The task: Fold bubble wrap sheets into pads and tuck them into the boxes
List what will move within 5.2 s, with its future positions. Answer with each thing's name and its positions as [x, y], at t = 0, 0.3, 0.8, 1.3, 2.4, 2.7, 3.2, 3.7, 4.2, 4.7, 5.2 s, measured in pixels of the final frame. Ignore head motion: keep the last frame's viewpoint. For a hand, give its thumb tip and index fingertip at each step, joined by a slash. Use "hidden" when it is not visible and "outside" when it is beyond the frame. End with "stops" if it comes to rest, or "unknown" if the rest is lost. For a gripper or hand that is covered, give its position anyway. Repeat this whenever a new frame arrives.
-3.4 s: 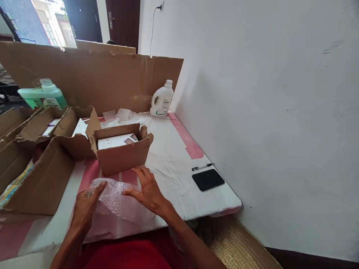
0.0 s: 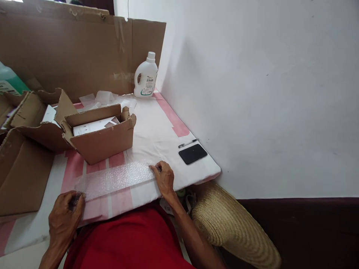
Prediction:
bubble wrap sheet: [117, 181] [113, 181] [116, 177] [113, 180] [127, 183] [136, 179] [138, 178] [137, 178] [139, 177] [144, 170] [139, 169]
left hand: [82, 197]/[79, 195] [81, 196]/[70, 188] [106, 203]/[106, 186] [93, 207]/[93, 195] [100, 256]/[112, 224] [129, 218]/[143, 217] [120, 165]/[137, 168] [133, 189]/[130, 172] [130, 197]/[141, 192] [140, 167]/[142, 163] [136, 180]/[133, 168]
right hand: [151, 164]/[155, 170] [152, 161]/[156, 165] [113, 210]/[117, 181] [147, 178]/[144, 174] [153, 169]/[148, 168] [151, 194]/[141, 175] [145, 185]/[145, 192] [143, 178]/[149, 165] [144, 179]/[140, 176] [157, 167]/[146, 170] [149, 175]/[151, 179]

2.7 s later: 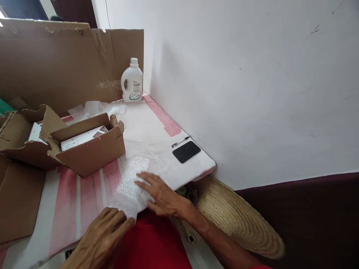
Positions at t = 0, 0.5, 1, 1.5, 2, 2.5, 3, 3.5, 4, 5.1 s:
bubble wrap sheet: [130, 187] [132, 185] [132, 186] [134, 184] [138, 176] [133, 175] [134, 178] [134, 183] [83, 121] [80, 142]
left hand: [124, 229]/[138, 225] [112, 175]/[131, 175] [128, 198]/[123, 180] [127, 206]/[137, 199] [132, 174]/[135, 169] [130, 188]/[127, 176] [127, 184]/[121, 169] [133, 198]/[133, 178] [65, 140]/[69, 116] [48, 174]/[53, 168]
right hand: [147, 199]/[135, 182] [139, 191]/[141, 198] [139, 184]/[143, 170] [139, 185]/[135, 182] [149, 171]/[140, 175] [143, 180]/[146, 184] [144, 179]/[145, 172] [143, 191]/[137, 179] [100, 125]/[98, 129] [80, 150]/[74, 143]

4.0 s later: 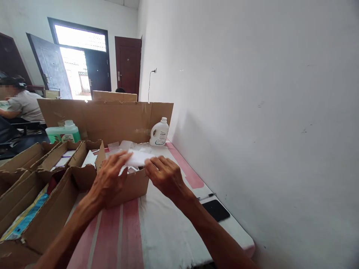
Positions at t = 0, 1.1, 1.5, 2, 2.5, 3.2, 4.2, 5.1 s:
bubble wrap sheet: [138, 158] [119, 170] [123, 166] [123, 166] [119, 178] [165, 147] [184, 140] [184, 141]
open cardboard box with white carton inside: [125, 183] [125, 183] [125, 180] [123, 178] [116, 192] [162, 159] [184, 148] [183, 149]
left hand: [125, 168]/[133, 154] [97, 190]/[96, 186] [105, 191]/[103, 184] [110, 189]/[106, 184] [105, 209]/[100, 200] [155, 166]/[148, 160] [181, 153]/[174, 146] [103, 205]/[98, 202]
right hand: [148, 164]/[144, 166] [118, 177]/[115, 170] [150, 156]/[146, 160] [140, 178]/[143, 170] [142, 202]/[146, 188] [180, 172]/[180, 165] [187, 158]/[194, 153] [122, 158]/[121, 156]

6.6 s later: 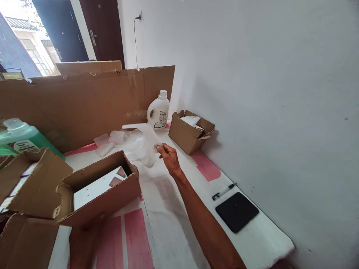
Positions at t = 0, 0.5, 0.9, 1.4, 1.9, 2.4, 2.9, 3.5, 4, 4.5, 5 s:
bubble wrap sheet: [143, 146] [200, 179] hidden outside outside outside outside outside outside outside outside
open cardboard box with white carton inside: [98, 193] [115, 190] [113, 200] stops
left hand: [102, 213]/[93, 209] [115, 222]/[94, 203] outside outside outside [125, 257]/[126, 238] [126, 268]/[118, 239] outside outside outside outside
right hand: [157, 146]/[154, 151] [224, 164]/[214, 165] outside outside outside outside outside/[119, 237] outside outside outside outside

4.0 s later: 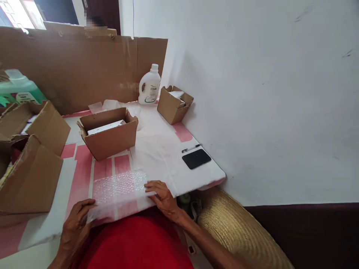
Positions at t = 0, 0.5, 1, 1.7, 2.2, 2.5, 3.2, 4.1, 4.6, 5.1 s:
bubble wrap sheet: [119, 194] [119, 188] [121, 183] [127, 185] [131, 185] [135, 194] [125, 190] [127, 183] [131, 179] [128, 185]
left hand: [92, 213]/[97, 206] [99, 203]/[97, 204] [108, 208]/[112, 194] [122, 213]/[125, 199] [124, 215]/[127, 201] [115, 208]/[127, 202] [107, 201]/[112, 191] [121, 209]/[128, 198] [122, 211]/[128, 200] [113, 211]/[121, 206]
right hand: [149, 194]/[145, 193] [145, 183]/[147, 188] [112, 222]/[112, 194] [146, 176]/[140, 165] [135, 208]/[131, 209] [149, 212]/[141, 211] [136, 164]/[136, 162] [145, 159]/[140, 160] [120, 215]/[118, 188] [139, 192]/[140, 169]

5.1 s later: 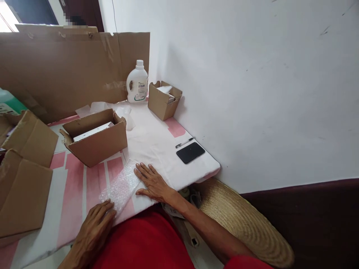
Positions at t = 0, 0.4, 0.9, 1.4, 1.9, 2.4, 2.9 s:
bubble wrap sheet: [122, 190] [126, 187] [130, 183] [132, 182] [134, 182] [136, 178] [135, 184]
left hand: [108, 219]/[116, 213] [117, 217]/[123, 213] [120, 196]/[120, 195] [123, 195]/[119, 184] [124, 199]/[129, 193] [130, 187]/[132, 173] [133, 191]/[135, 176]
right hand: [135, 195]/[133, 171] [130, 209]/[124, 205] [140, 189]/[138, 190] [144, 190]/[142, 189] [142, 198]/[139, 190] [140, 174]/[140, 165] [135, 192]/[133, 174]

